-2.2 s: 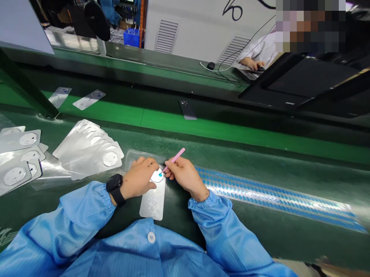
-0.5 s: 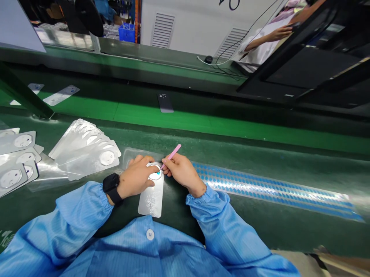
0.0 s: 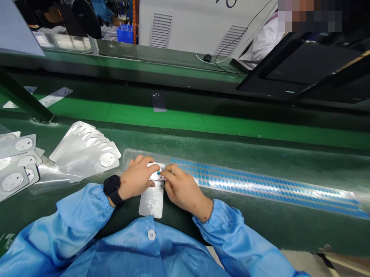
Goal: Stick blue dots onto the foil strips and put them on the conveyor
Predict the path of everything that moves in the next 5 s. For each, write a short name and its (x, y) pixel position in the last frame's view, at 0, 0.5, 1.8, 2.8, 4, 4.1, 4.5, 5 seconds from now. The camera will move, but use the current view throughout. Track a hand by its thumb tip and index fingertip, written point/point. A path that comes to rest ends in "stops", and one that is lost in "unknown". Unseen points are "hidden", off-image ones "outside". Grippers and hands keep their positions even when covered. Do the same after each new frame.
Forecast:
pink tweezers: (162, 178) (159, 182) (132, 104) (181, 159) (178, 155) (180, 155) (169, 158) (168, 158)
silver foil plate: (152, 193) (152, 193) (130, 106) stops
silver foil plate: (158, 101) (158, 101) (127, 96) (146, 194) (144, 191) stops
right hand: (167, 177)/(159, 173) (160, 183)/(156, 174) (140, 107)/(139, 107) (170, 160)/(175, 162) (168, 155)/(172, 160) (168, 155)/(172, 160) (157, 159)/(161, 164) (158, 160)/(160, 165)

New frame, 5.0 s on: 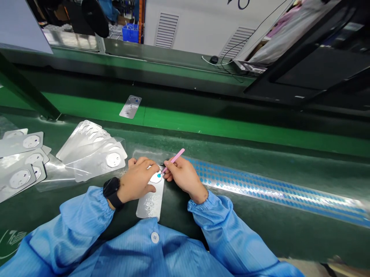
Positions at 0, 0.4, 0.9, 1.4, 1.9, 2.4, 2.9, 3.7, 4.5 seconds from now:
pink tweezers: (173, 160) (173, 160) (173, 160) (179, 158) (161, 185) (164, 171) (180, 102) (167, 158) hidden
silver foil plate: (150, 195) (151, 196) (151, 195) (151, 194) (150, 195) (149, 202) (88, 96) stops
clear plastic film strip: (59, 172) (59, 172) (59, 172) (59, 172) (59, 172) (59, 172) (59, 172) (59, 172) (94, 186)
left hand: (153, 189)/(157, 175) (152, 189)/(156, 174) (153, 189)/(157, 176) (153, 189)/(156, 180) (154, 190)/(156, 174) (159, 187)/(157, 167) (17, 146)/(12, 147) (108, 152)/(104, 146) (89, 155)/(85, 143)
right hand: (163, 161)/(166, 167) (164, 162)/(166, 167) (163, 162)/(165, 167) (169, 159)/(170, 163) (161, 185)/(156, 177) (162, 177)/(159, 168) (167, 110)/(170, 111) (159, 165)/(160, 157) (110, 159)/(106, 155)

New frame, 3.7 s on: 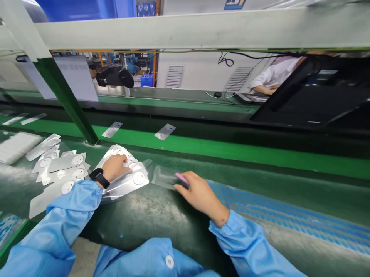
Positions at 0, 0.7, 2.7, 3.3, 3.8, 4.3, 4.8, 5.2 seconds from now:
pink tweezers: (182, 178) hidden hidden (206, 203) (195, 223) (184, 231) (160, 216) (171, 205)
silver foil plate: (128, 183) (128, 183) (128, 183) (128, 183) (128, 183) (128, 183) (136, 172) (155, 169)
long sheet of blue dot stickers: (277, 217) (277, 217) (277, 217) (297, 226) (293, 233) (263, 239) (255, 238) (261, 220)
clear plastic film strip: (114, 195) (122, 197) (148, 101) (124, 213) (137, 200) (98, 191) (64, 175) (64, 175)
left hand: (130, 170)/(127, 165) (117, 171)/(114, 161) outside unknown
right hand: (175, 184)/(176, 178) (132, 176)/(129, 173) unknown

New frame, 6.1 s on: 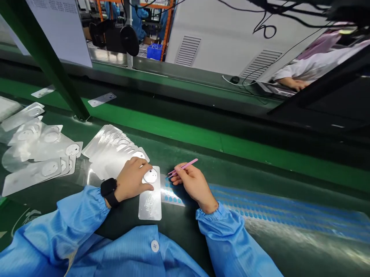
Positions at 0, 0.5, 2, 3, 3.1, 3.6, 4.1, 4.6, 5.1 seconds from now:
pink tweezers: (183, 168) (183, 167) (173, 166) (172, 168) (172, 168) (162, 187) (158, 191) (158, 189) (180, 128)
silver foil plate: (150, 193) (149, 197) (148, 197) (148, 197) (148, 197) (148, 198) (147, 200) (146, 202) (163, 150)
silver foil plate: (123, 162) (123, 162) (123, 162) (123, 162) (123, 162) (123, 162) (123, 162) (123, 162) (130, 164)
left hand: (152, 189)/(151, 172) (152, 195)/(154, 181) (153, 196)/(150, 186) (152, 195)/(155, 185) (152, 195)/(155, 185) (152, 194)/(155, 180) (153, 194)/(152, 178) (154, 195)/(154, 176) (140, 154)/(139, 147)
right hand: (173, 166)/(173, 171) (172, 166)/(175, 171) (161, 166)/(163, 173) (162, 167)/(163, 172) (162, 167)/(163, 172) (165, 187)/(157, 184) (159, 189)/(154, 181) (160, 188)/(157, 183) (171, 136)/(172, 135)

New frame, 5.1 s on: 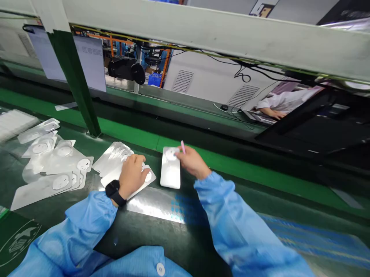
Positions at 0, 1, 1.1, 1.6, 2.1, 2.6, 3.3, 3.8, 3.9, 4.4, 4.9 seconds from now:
pink tweezers: (183, 148) (186, 188) (186, 188) (185, 188) (179, 185) (176, 187) (176, 187) (175, 186) (176, 187) (165, 210) (161, 214)
silver foil plate: (171, 168) (148, 139) stops
silver foil plate: (138, 179) (151, 188) (156, 208) (150, 214) (154, 221) stops
left hand: (147, 170)/(146, 163) (157, 156)/(152, 152) (164, 176)/(161, 173) (154, 210)/(160, 195) (157, 225)/(162, 192) (158, 227)/(163, 194) (157, 226)/(162, 195) (158, 226)/(159, 203) (158, 225)/(159, 205) (158, 225)/(159, 203) (158, 225)/(159, 199)
right hand: (175, 154)/(176, 154) (174, 190)/(177, 193) (175, 191)/(176, 194) (174, 191)/(177, 196) (168, 186)/(170, 192) (165, 189)/(166, 194) (164, 189)/(166, 194) (165, 190)/(166, 194) (164, 190)/(165, 194) (170, 212)/(161, 208) (164, 212)/(157, 203)

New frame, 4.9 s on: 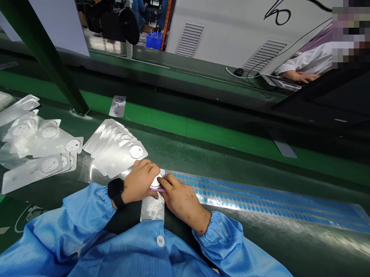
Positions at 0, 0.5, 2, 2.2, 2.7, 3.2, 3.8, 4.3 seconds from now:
pink tweezers: (160, 190) (163, 174) (185, 171) (186, 171) (187, 172) (178, 164) stops
silver foil plate: (153, 199) (152, 199) (165, 114) stops
silver foil plate: (124, 159) (124, 159) (153, 195) stops
left hand: (157, 200)/(158, 177) (159, 188)/(156, 165) (154, 190)/(159, 176) (155, 189)/(161, 175) (156, 191)/(160, 174) (158, 193)/(160, 174) (158, 192)/(161, 175) (157, 192)/(160, 185)
right hand: (162, 188)/(156, 180) (161, 183)/(160, 174) (173, 174)/(175, 176) (174, 174)/(177, 175) (177, 174)/(180, 178) (165, 167)/(169, 173) stops

